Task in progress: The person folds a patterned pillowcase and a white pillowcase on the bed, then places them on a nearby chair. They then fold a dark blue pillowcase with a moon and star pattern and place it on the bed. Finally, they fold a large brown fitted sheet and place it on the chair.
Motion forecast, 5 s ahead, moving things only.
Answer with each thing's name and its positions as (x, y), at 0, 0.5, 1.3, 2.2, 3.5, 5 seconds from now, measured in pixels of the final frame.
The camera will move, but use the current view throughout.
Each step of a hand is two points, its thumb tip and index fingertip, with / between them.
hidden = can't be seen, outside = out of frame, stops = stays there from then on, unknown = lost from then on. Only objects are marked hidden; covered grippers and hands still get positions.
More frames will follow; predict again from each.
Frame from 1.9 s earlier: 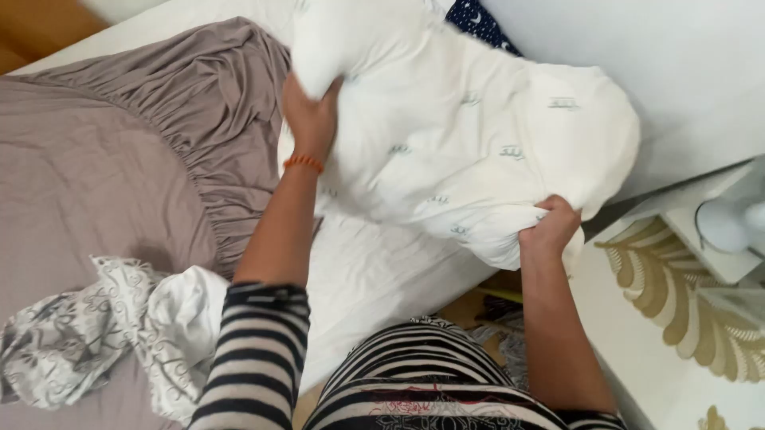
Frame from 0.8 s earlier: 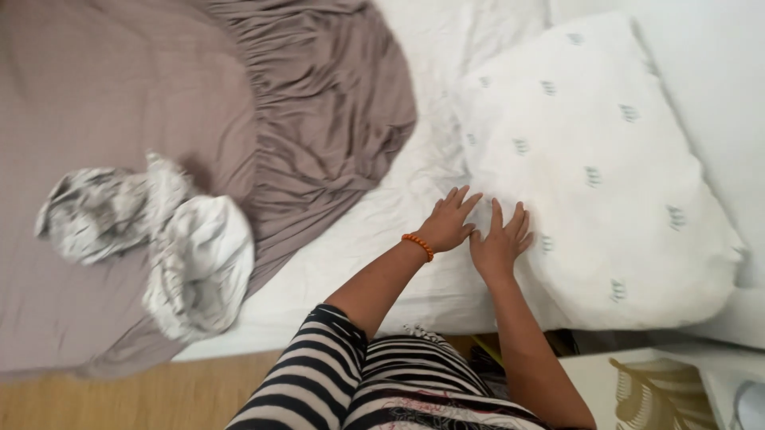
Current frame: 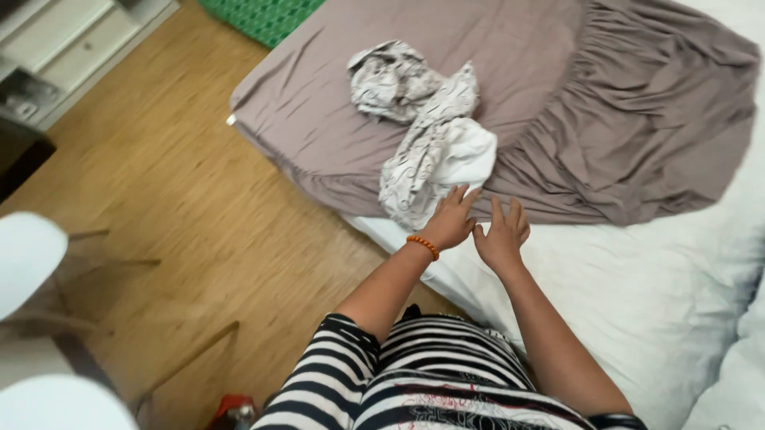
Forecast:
swirl-patterned pillowcase: (424, 149) (424, 149) (424, 149) (403, 108) (412, 123) (421, 146)
plain white pillowcase: (466, 153) (466, 153) (466, 153) (436, 119) (442, 163) (451, 189)
left hand: (473, 222)/(478, 189) (427, 209)/(422, 179) (406, 180)/(402, 154) (395, 156)/(399, 151) (358, 97)/(373, 102) (412, 165)/(392, 134)
right hand: (475, 227)/(494, 197) (430, 211)/(435, 176) (419, 184)/(419, 153) (411, 194)/(416, 169) (459, 128)/(458, 121) (451, 125)/(426, 124)

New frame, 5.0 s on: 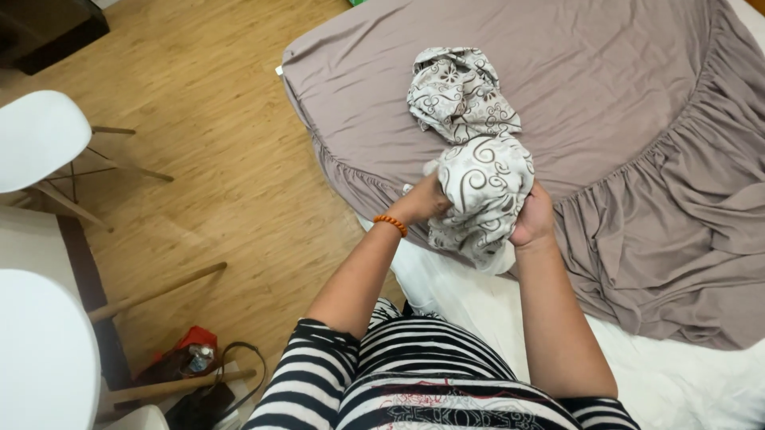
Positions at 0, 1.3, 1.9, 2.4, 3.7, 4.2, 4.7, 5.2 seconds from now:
swirl-patterned pillowcase: (482, 191) (448, 192) (441, 213) (451, 189) (443, 201) (445, 209) (462, 219) (455, 199)
plain white pillowcase: (500, 257) hidden (498, 238) (458, 245) (447, 214) (486, 211) (547, 202) (499, 203)
left hand: (459, 195)/(450, 152) (368, 100)/(360, 94) (475, 177)/(464, 139) (467, 123)/(487, 121) (476, 148)/(486, 125) (471, 146)/(479, 133) (457, 130)/(459, 115) (464, 102)/(473, 80)
right hand: (520, 168)/(492, 157) (559, 163)/(540, 150) (487, 168)/(486, 144) (506, 215)/(524, 193) (477, 214)/(469, 217) (504, 202)/(494, 194) (625, 202)/(614, 185) (498, 227)/(512, 208)

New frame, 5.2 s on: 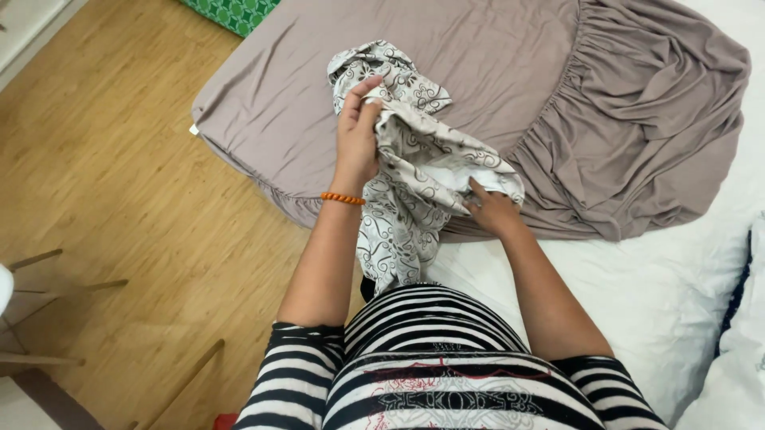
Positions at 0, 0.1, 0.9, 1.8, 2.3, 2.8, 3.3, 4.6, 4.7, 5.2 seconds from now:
swirl-patterned pillowcase: (412, 191) (410, 190) (396, 192) (419, 211) (406, 205) (440, 216) (445, 205) (419, 211) (418, 212) (463, 178)
plain white pillowcase: (457, 177) (454, 174) (443, 173) (467, 155) (509, 164) (645, 160) (545, 261) (505, 120) stops
left hand: (380, 101)/(380, 78) (370, 105)/(370, 84) (440, 204)/(453, 174) (456, 142)/(464, 137) (478, 210)/(478, 145) (402, 203)/(408, 188) (435, 178)/(443, 169) (448, 174)/(473, 163) (450, 183)/(478, 177) (411, 94)/(441, 63)
right hand: (464, 200)/(470, 176) (473, 198)/(480, 176) (448, 220)/(449, 217) (461, 220)/(498, 175) (558, 171)/(537, 157) (742, 206)/(729, 157) (579, 203)/(578, 206) (472, 185)/(479, 175) (467, 192)/(485, 160) (573, 154)/(578, 155)

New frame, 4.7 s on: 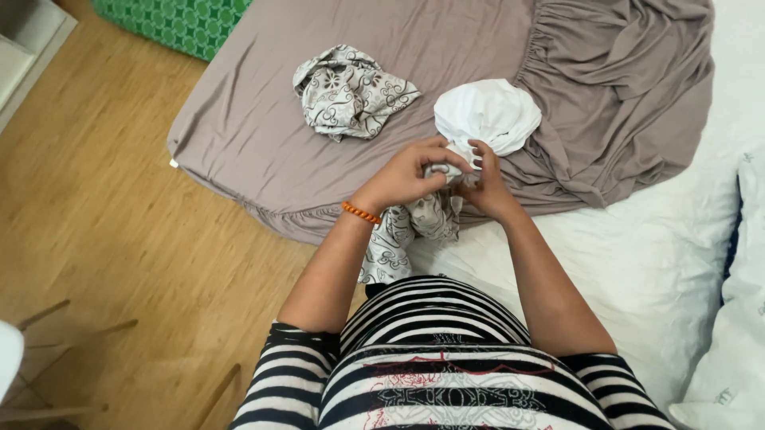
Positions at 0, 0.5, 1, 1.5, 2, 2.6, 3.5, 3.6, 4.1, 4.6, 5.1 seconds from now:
swirl-patterned pillowcase: (412, 215) (451, 175) (451, 165) (440, 186) (488, 196) (563, 209) (573, 117) (613, 97) (502, 173) (506, 179) (520, 184)
left hand: (440, 182)/(466, 171) (383, 99)/(408, 63) (368, 109)/(394, 116) (353, 100)/(376, 99) (378, 132)/(422, 134) (412, 151)/(423, 143) (413, 44)/(422, 19) (410, 30)/outside (418, 222)/(426, 217) (435, 213)/(419, 184) (435, 195)/(419, 155)
right hand: (458, 183)/(469, 147) (557, 127)/(562, 128) (564, 150)/(557, 148) (543, 225)/(527, 214) (581, 223)/(585, 152) (671, 206)/(650, 186) (728, 105)/(742, 76) outside (584, 258)/(583, 243) (509, 222)/(508, 204) (470, 195)/(465, 175)

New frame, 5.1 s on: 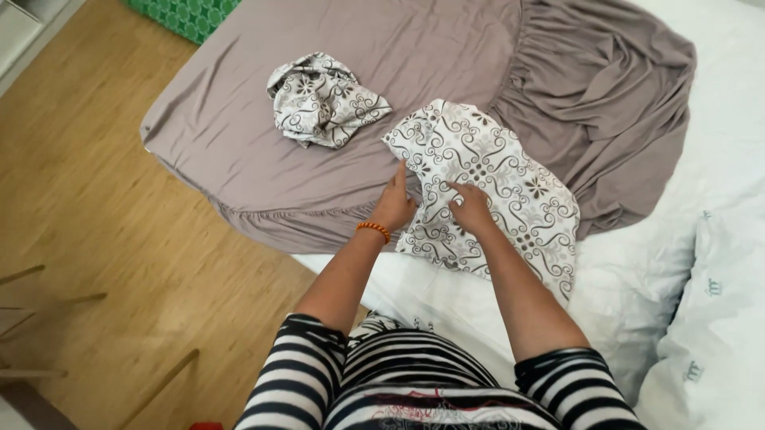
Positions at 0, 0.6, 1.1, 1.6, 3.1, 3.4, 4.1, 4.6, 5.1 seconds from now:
swirl-patterned pillowcase: (490, 197) (497, 208) (477, 201) (484, 194) (469, 232) (531, 198) stops
plain white pillowcase: (462, 110) (462, 110) (462, 110) (462, 110) (441, 132) (427, 125) (486, 301) (438, 272) (401, 288)
left hand: (411, 199)/(399, 157) (401, 187)/(397, 156) (398, 188)/(396, 166) (400, 188)/(399, 172) (416, 203)/(402, 178) (448, 193)/(394, 168) (468, 238)/(453, 195) (417, 202)/(422, 193) (426, 259)/(425, 219)
right hand: (449, 204)/(447, 183) (441, 187)/(456, 169) (426, 222)/(422, 212) (416, 205)/(408, 189) (455, 134)/(453, 118) (520, 157)/(494, 126) (538, 260)/(512, 233) (503, 246)/(494, 220) (446, 235)/(434, 223)

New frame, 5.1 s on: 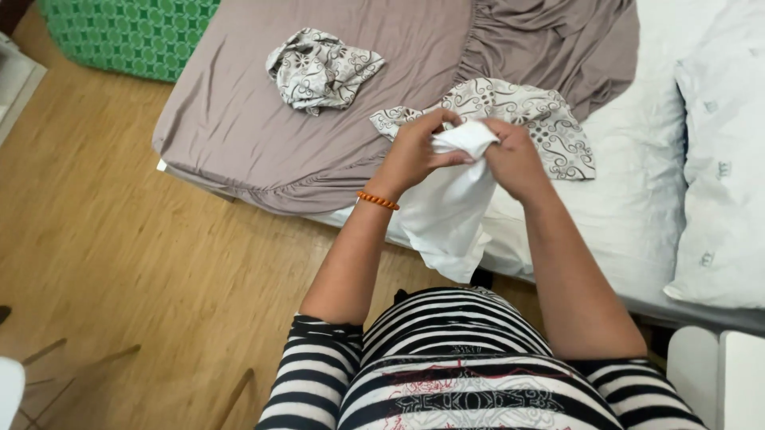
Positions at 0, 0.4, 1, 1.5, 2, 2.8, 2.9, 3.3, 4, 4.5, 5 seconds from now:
swirl-patterned pillowcase: (508, 113) (508, 113) (508, 113) (508, 113) (508, 113) (448, 155) (452, 156) (488, 146) (471, 105) (445, 153) (483, 165)
plain white pillowcase: (452, 197) (522, 149) (512, 196) (610, 114) (537, 165) (567, 166) (573, 162) (544, 150) (558, 139) (568, 131) (533, 165)
left hand: (470, 157)/(458, 125) (413, 161)/(411, 154) (517, 148)/(511, 139) (424, 156)/(424, 158) (429, 226)/(420, 225) (513, 170)/(511, 158) (518, 165)/(514, 152) (492, 164)/(480, 130) (412, 52)/(412, 40) (410, 71)/(409, 46) (496, 145)/(493, 109)
right hand: (476, 144)/(462, 136) (642, 64)/(637, 53) (526, 171)/(531, 150) (672, 65)/(717, 34) (506, 196)/(510, 191) (512, 180)/(511, 133) (511, 175)/(515, 129) (541, 130)/(551, 101) (590, 79)/(598, 44) (597, 64)/(625, 24) (528, 111)/(527, 97)

